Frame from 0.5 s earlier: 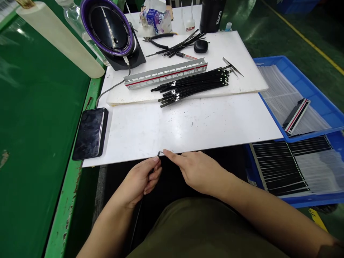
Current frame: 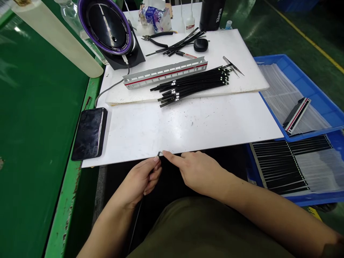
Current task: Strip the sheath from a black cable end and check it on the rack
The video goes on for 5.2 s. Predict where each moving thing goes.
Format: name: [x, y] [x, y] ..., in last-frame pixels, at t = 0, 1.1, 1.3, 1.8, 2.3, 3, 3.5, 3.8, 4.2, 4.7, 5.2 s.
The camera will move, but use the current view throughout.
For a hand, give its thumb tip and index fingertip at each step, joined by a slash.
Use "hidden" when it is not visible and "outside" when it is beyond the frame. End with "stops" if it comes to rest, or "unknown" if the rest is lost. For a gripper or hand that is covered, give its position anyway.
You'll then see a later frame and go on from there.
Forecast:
flat black cable: [158, 157] [151, 162] [148, 164] [147, 176] [149, 179] [151, 179] [152, 178] [152, 177] [152, 177] [147, 179] [145, 174]
blue utility knife: hidden hidden hidden [189, 129] hidden hidden hidden hidden hidden hidden [200, 121]
left hand: [159, 156]/[156, 170] [154, 162]/[146, 177] [149, 165]/[141, 181] [153, 157]/[156, 174] [157, 158]/[157, 172] [160, 158]/[158, 173] [161, 157]/[159, 172] [160, 157]/[158, 173] [160, 157]/[158, 172] [151, 155]/[154, 170] [144, 148]/[149, 162]
right hand: [182, 166]/[164, 152] [184, 164]/[166, 147] [197, 144]/[181, 120] [196, 141]/[184, 118] [181, 168]/[162, 150] [179, 167]/[161, 152] [180, 166]/[160, 152] [181, 165]/[162, 151] [180, 165]/[162, 151] [187, 157]/[167, 137] [204, 124]/[193, 114]

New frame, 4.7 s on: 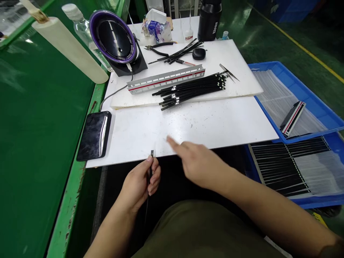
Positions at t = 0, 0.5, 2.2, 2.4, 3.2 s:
flat black cable: [149, 178] [147, 172] hidden [202, 105] [154, 79]
grey rack with red stripe: [166, 80] [166, 80] [154, 76] [128, 71] [145, 74]
left hand: [153, 155]/[155, 169] [147, 148]/[151, 161] [125, 87]/[123, 89] [85, 86]/[96, 96] [45, 123]/[75, 122]
right hand: [188, 156]/[169, 138] [203, 126]/[193, 116] unknown

